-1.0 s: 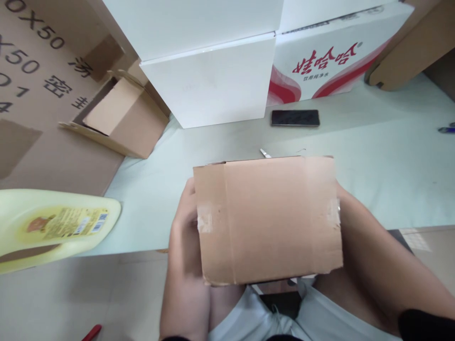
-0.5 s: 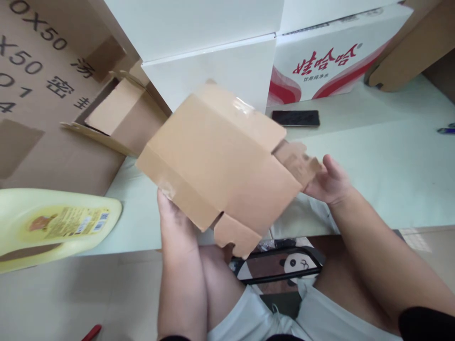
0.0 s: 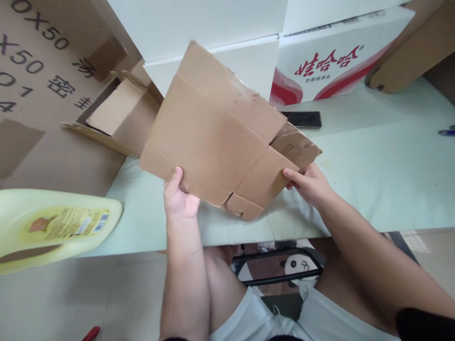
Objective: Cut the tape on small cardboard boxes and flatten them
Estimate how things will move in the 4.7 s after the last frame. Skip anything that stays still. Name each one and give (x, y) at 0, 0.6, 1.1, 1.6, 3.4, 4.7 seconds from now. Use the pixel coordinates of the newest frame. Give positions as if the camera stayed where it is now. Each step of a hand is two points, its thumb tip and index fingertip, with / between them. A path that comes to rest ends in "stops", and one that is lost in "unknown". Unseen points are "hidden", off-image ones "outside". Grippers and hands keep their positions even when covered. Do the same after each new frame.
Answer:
small brown cardboard box: (222, 134) (218, 122) (311, 95) (379, 74) stops
small brown cardboard box: (119, 116) (119, 116) (119, 116) (119, 116) (119, 116) (215, 189)
left hand: (174, 166)/(178, 162) (176, 164)/(178, 159) (183, 167)/(186, 173) (186, 162)/(189, 171) (102, 197)/(103, 192) (124, 184)/(145, 165)
right hand: (280, 170)/(282, 168) (278, 181)/(281, 187) unknown

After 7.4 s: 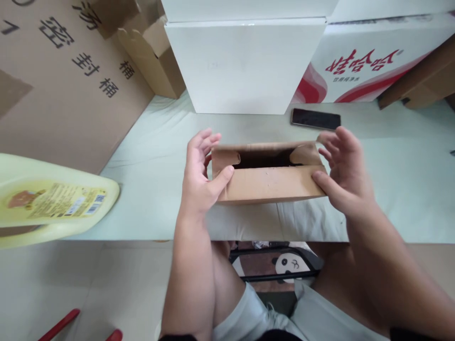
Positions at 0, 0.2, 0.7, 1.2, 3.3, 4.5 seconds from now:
white utility knife: (293, 168) (293, 168) (293, 168) (293, 168) (293, 168) (324, 161)
left hand: (237, 169)/(212, 132) (230, 163)/(232, 162) (230, 165)/(228, 157) (238, 165)/(232, 157) (229, 153)/(231, 149) (255, 170)/(262, 160)
right hand: (311, 174)/(337, 128) (319, 175)/(308, 162) (323, 177)/(308, 162) (326, 177)/(306, 165) (291, 214)/(276, 191) (331, 172)/(328, 164)

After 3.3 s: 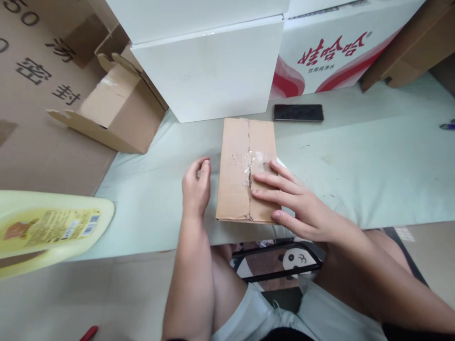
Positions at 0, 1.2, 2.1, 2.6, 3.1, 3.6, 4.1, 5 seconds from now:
small brown cardboard box: (247, 170) (246, 172) (261, 169) (254, 171) (255, 170) (256, 170) stops
white utility knife: (280, 164) (304, 156) (328, 183) (290, 190) (285, 189) (286, 195) (292, 205) (315, 232)
left hand: (206, 161)/(212, 156) (229, 176)/(238, 165) (246, 178)/(253, 164) (248, 178)/(255, 165) (250, 179)/(258, 164) (249, 179)/(257, 164) (248, 179)/(258, 166) (245, 179)/(256, 166)
right hand: (271, 214)/(252, 194) (312, 167)/(308, 158) (314, 194)/(325, 197) (282, 196)/(279, 192) (279, 192)/(277, 192) (281, 198)/(280, 200) (283, 208)/(286, 212) (300, 227)/(299, 235)

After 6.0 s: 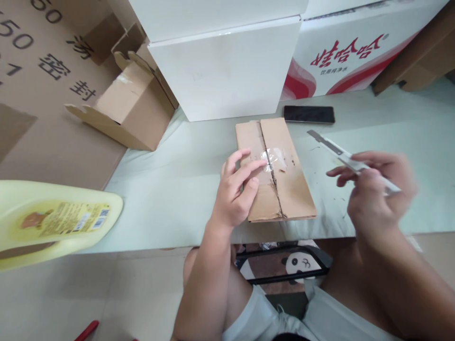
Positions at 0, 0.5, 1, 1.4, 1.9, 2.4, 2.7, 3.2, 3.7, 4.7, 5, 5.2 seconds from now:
small brown cardboard box: (272, 170) (272, 168) (275, 165) (287, 164) (286, 185) (286, 188) (278, 195) (301, 183) (316, 182) (311, 193) (308, 191) (310, 185)
white utility knife: (312, 181) (300, 163) hidden hidden hidden hidden hidden hidden hidden (349, 156) stops
left hand: (256, 177)/(265, 164) (252, 176)/(263, 165) (260, 174)/(257, 145) (268, 178)/(263, 148) (225, 164)/(224, 151) (217, 172)/(225, 177) (193, 185)/(217, 198) (226, 173)/(242, 181) (259, 167)/(268, 175) (260, 174)/(258, 176) (261, 175)/(260, 176) (259, 179)/(259, 181)

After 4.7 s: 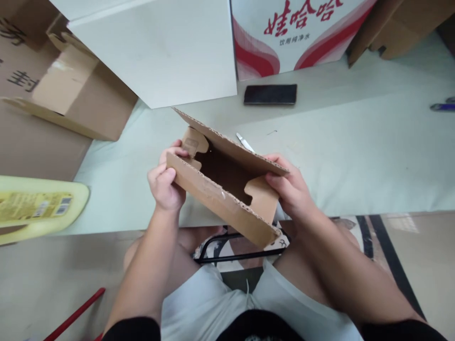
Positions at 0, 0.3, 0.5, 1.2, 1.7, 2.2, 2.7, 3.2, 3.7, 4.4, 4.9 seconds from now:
small brown cardboard box: (226, 182) (227, 180) (230, 174) (233, 212) (237, 208) (233, 201) (227, 197) (200, 165) (210, 160) (217, 163) (221, 174)
left hand: (171, 165)/(184, 166) (175, 166)/(187, 165) (174, 170)/(187, 171) (162, 247)/(188, 232) (192, 238)/(209, 199) (194, 227)/(191, 202) (185, 233)/(165, 201) (162, 216)/(128, 189) unknown
right hand: (262, 171)/(257, 167) (261, 167)/(257, 164) (261, 160)/(257, 157) (289, 177)/(264, 171) (285, 168)/(268, 172) (290, 172)/(278, 165) (287, 220)/(261, 200) (305, 170)/(300, 144) (260, 169)/(260, 144) (268, 163)/(271, 136) (268, 166)/(268, 133)

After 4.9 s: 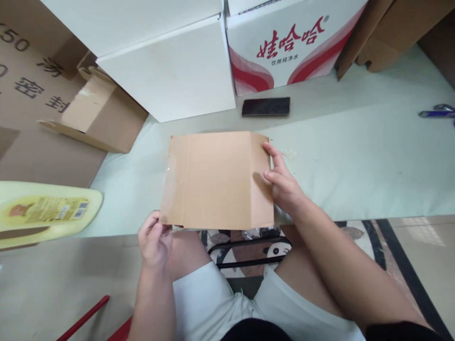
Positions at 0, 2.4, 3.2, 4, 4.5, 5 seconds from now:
small brown cardboard box: (219, 182) (214, 188) (214, 167) (364, 17) outside outside
left hand: (162, 222)/(166, 220) (164, 181)/(171, 177) (175, 178)/(178, 173) (173, 174)/(177, 169) stops
right hand: (261, 175)/(262, 144) (263, 186)/(254, 169) (250, 192)/(246, 182) (326, 143)/(333, 140) (434, 105)/outside (427, 80)/outside

